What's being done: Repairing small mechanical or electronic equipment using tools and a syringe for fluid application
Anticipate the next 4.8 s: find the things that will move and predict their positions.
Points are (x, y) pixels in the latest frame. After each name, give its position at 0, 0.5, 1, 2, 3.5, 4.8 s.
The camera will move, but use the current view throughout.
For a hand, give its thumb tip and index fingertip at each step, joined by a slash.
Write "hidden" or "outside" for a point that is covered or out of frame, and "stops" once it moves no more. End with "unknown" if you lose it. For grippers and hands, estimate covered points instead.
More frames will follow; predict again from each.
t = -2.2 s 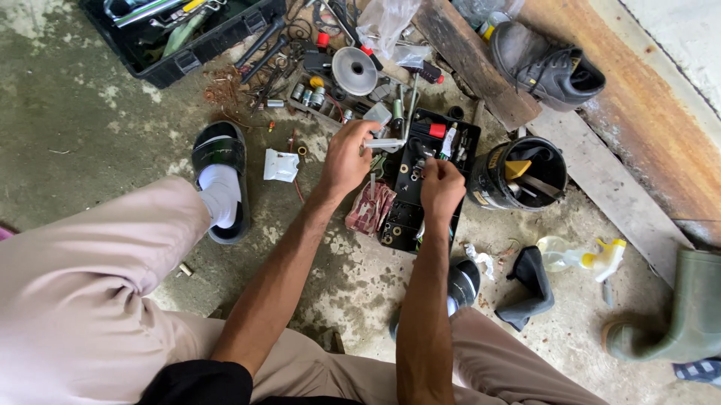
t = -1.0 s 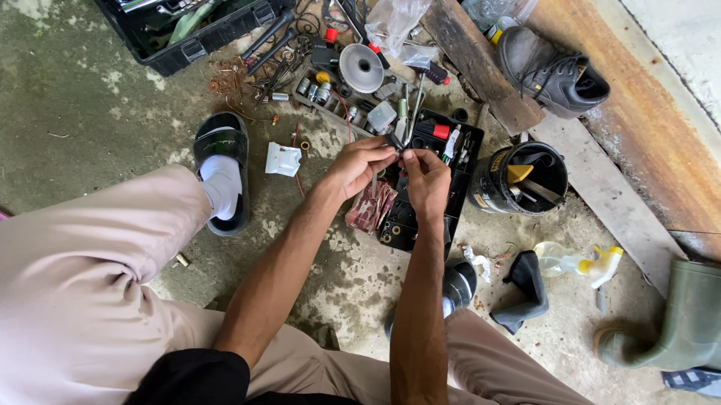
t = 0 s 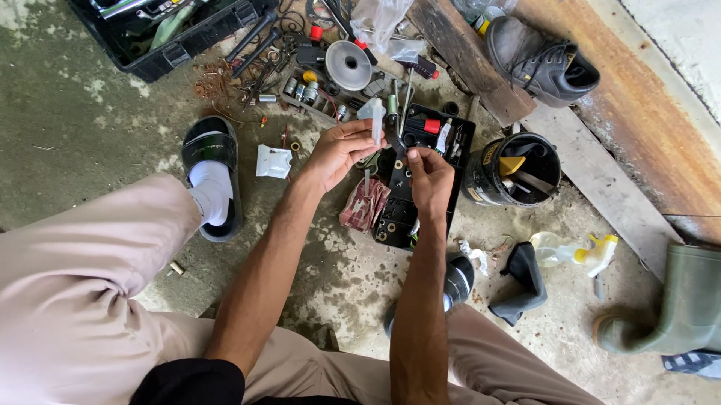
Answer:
clear plastic syringe barrel: (376, 123) (396, 143) (393, 141) (379, 128) (368, 138) (380, 140)
metal spoon with teal handle: (401, 150) (425, 137) (426, 142) (412, 141) (402, 145) (413, 143)
left hand: (378, 142)/(377, 122) (387, 158)/(390, 139) (383, 152)/(393, 137) (374, 121)/(385, 138) (366, 127)/(376, 142) (375, 132)/(377, 132)
right hand: (414, 150)/(408, 149) (424, 145)/(428, 139) (425, 149)/(430, 140) (412, 149)/(416, 141) (402, 152)/(406, 145) (413, 149)/(416, 141)

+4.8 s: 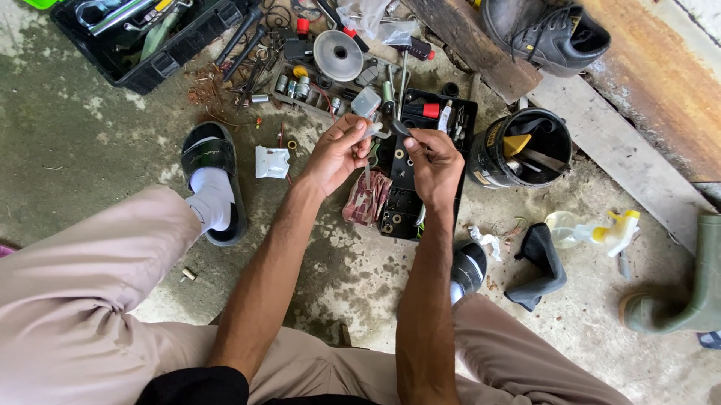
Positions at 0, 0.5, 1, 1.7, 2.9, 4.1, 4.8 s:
clear plastic syringe barrel: (371, 130) (374, 127) (373, 126) (374, 127) (361, 123) stops
metal spoon with teal handle: (404, 130) (401, 130) (400, 129) (400, 130) (395, 139) (397, 126) (371, 140)
left hand: (364, 123)/(367, 123) (367, 125)/(367, 121) (369, 124)/(367, 119) (371, 126)/(369, 121) (360, 122)/(361, 109) (351, 111)/(347, 116) (356, 113)/(349, 126)
right hand: (405, 137)/(408, 128) (403, 137)/(404, 128) (403, 136)/(405, 129) (403, 136)/(404, 128) (404, 143)/(404, 136) (396, 135)/(403, 125) (372, 147)/(374, 141)

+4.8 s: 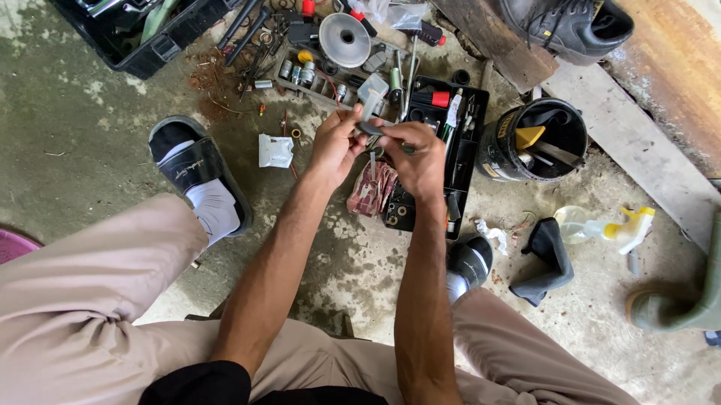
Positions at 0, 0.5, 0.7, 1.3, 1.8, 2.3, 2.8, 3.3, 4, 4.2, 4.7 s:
clear plastic syringe barrel: (368, 108) (375, 121) (363, 112) (338, 147) (333, 149) (329, 135) (323, 119) (317, 98) (304, 84) (296, 84) (291, 81)
white syringe plunger: (373, 165) (373, 165) (373, 165) (373, 165) (373, 165) (371, 172) (358, 139) (343, 120) hidden hidden hidden
metal spoon with teal handle: (376, 132) (417, 126) (431, 153) (408, 195) (392, 194) (401, 178) (385, 166) (392, 135) (383, 140) (382, 135) (377, 139)
left hand: (361, 103)/(354, 116) (369, 114)/(364, 116) (365, 116)/(359, 106) (347, 131)/(344, 129) (340, 126)/(338, 127) (339, 126)/(336, 128) (344, 125)/(342, 133) (345, 96)/(346, 104) (338, 78)/(326, 94) (330, 78)/(318, 90) (326, 73)/(312, 84)
right hand: (378, 139)/(380, 132) (414, 134)/(422, 129) (430, 160)/(435, 157) (414, 173)/(424, 165) (395, 185)/(403, 176) (377, 188)/(379, 186) (365, 155)/(370, 152) (373, 132)/(375, 117) (398, 128)/(404, 94) (384, 132)/(390, 108) (376, 146)/(371, 133)

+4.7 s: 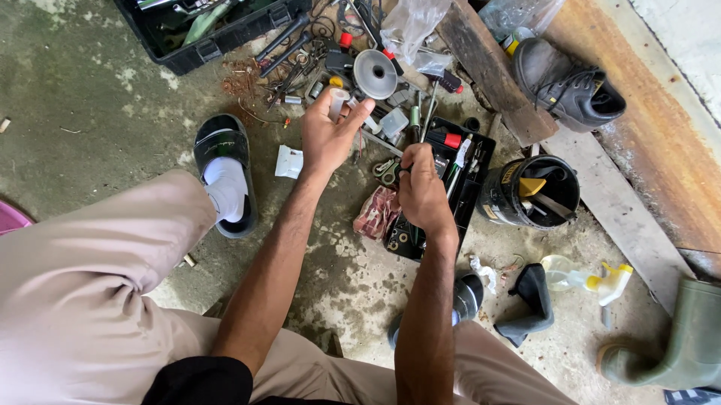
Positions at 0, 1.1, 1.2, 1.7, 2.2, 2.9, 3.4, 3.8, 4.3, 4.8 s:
clear plastic syringe barrel: (337, 105) (357, 121) (358, 120) (368, 126) (376, 122) (375, 119) (373, 126) stops
white syringe plunger: hidden hidden hidden (402, 135) (392, 110) (406, 116) (401, 132) hidden hidden hidden
metal spoon with teal handle: (406, 169) (443, 155) (441, 155) (429, 146) (418, 139) (399, 141) (420, 140) (412, 141) stops
left hand: (371, 103)/(354, 110) (387, 124)/(378, 120) (385, 127)/(377, 124) (393, 136)/(387, 125) (386, 130)/(391, 123) (385, 133)/(394, 126) (392, 141)/(394, 146) (390, 139)/(390, 146) stops
right hand: (403, 175)/(402, 162) (448, 153)/(472, 128) (446, 156)/(466, 129) (417, 154)/(479, 118) (427, 153)/(425, 145) (406, 155)/(403, 158) (425, 151)/(420, 151) (420, 150)/(416, 151) (418, 148)/(414, 149) (411, 153)/(407, 156)

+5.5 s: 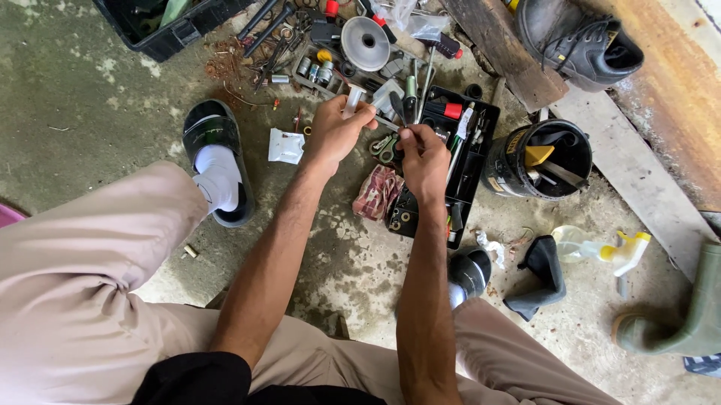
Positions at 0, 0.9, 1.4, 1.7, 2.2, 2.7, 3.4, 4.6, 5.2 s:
white syringe plunger: hidden (377, 101) (377, 103) (380, 105) (379, 109) (373, 110) (368, 112) (365, 121) (371, 121)
metal spoon with teal handle: (400, 114) (415, 118) (397, 121) (402, 118) (401, 120) (399, 120) (408, 125) (390, 127) (415, 128)
left hand: (379, 111)/(375, 116) (367, 114)/(362, 108) (368, 114)/(362, 108) (370, 117)/(364, 111) (366, 121)/(360, 111) (361, 119)/(356, 107) (368, 125)/(362, 118) (364, 134)/(361, 131) (378, 133)/(370, 131)
right hand: (403, 129)/(399, 131) (424, 126)/(418, 126) (401, 132)/(397, 134) (408, 130)/(400, 131) (409, 132)/(405, 134) (407, 132)/(402, 131) (412, 130)/(408, 132) (400, 144)/(398, 141) (418, 140)/(413, 139)

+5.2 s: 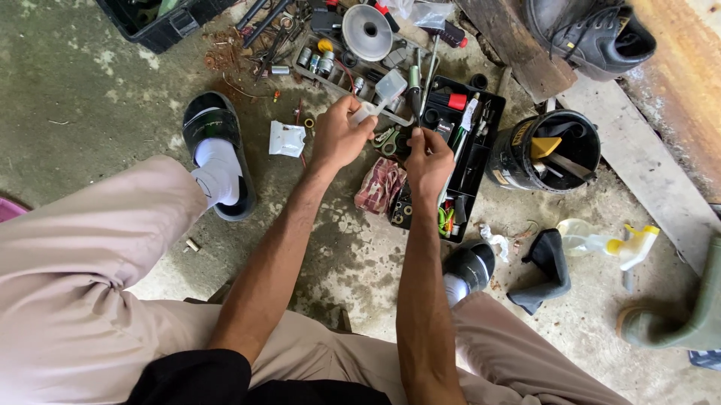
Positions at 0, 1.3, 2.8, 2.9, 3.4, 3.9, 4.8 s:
clear plastic syringe barrel: hidden (365, 113) (367, 106) (366, 107) (369, 107) (364, 105) (362, 94)
white syringe plunger: (372, 110) (391, 120) (404, 120) (402, 122) (392, 123) (394, 121) (415, 94)
metal spoon with teal handle: (417, 117) (419, 173) (405, 194) stops
left hand: (379, 123)/(371, 121) (390, 120)/(378, 128) (399, 111)/(409, 110) (396, 109)/(407, 111) (391, 107)/(395, 121) (388, 104)/(397, 114) (387, 90)/(379, 113)
right hand: (420, 130)/(416, 129) (416, 162)/(433, 146) (399, 127)/(396, 109) (397, 127)/(395, 109) (386, 127)/(385, 110) (388, 129)/(386, 116) (416, 110)/(415, 98)

